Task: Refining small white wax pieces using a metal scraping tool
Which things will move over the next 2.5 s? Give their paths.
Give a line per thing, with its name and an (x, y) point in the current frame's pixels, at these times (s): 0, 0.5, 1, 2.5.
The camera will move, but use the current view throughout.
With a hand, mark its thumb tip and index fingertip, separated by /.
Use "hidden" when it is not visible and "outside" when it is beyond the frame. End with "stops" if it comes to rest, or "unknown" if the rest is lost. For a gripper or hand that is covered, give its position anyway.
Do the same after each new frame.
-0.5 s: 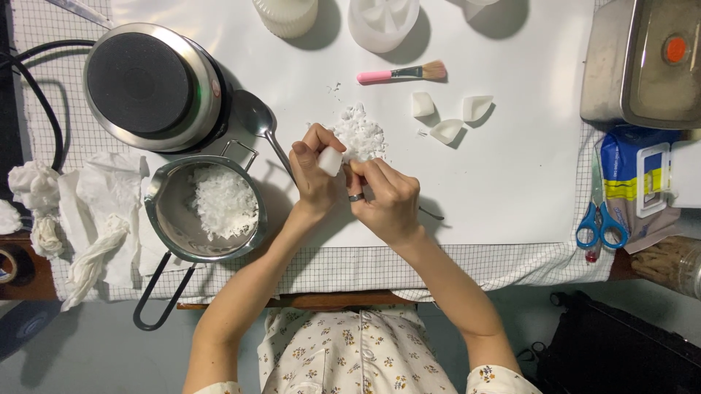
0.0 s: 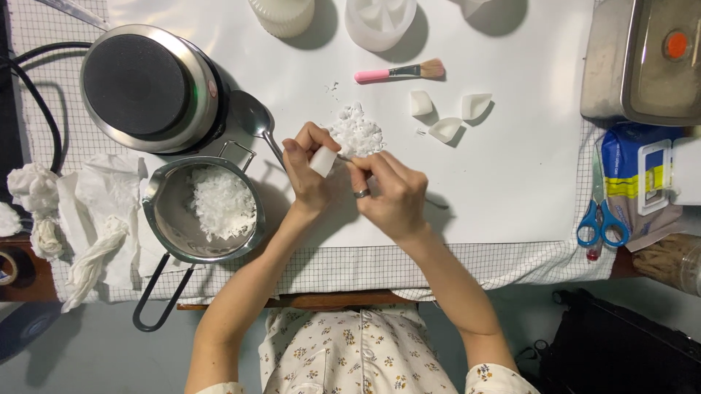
small white wax piece: (323, 161) (321, 162) (315, 152) (340, 155)
thin metal scraping tool: (378, 175) (371, 193) (386, 177) (391, 191)
left hand: (283, 139)/(338, 151) (281, 144)/(337, 150) (273, 132)/(333, 138) (318, 143)/(352, 157)

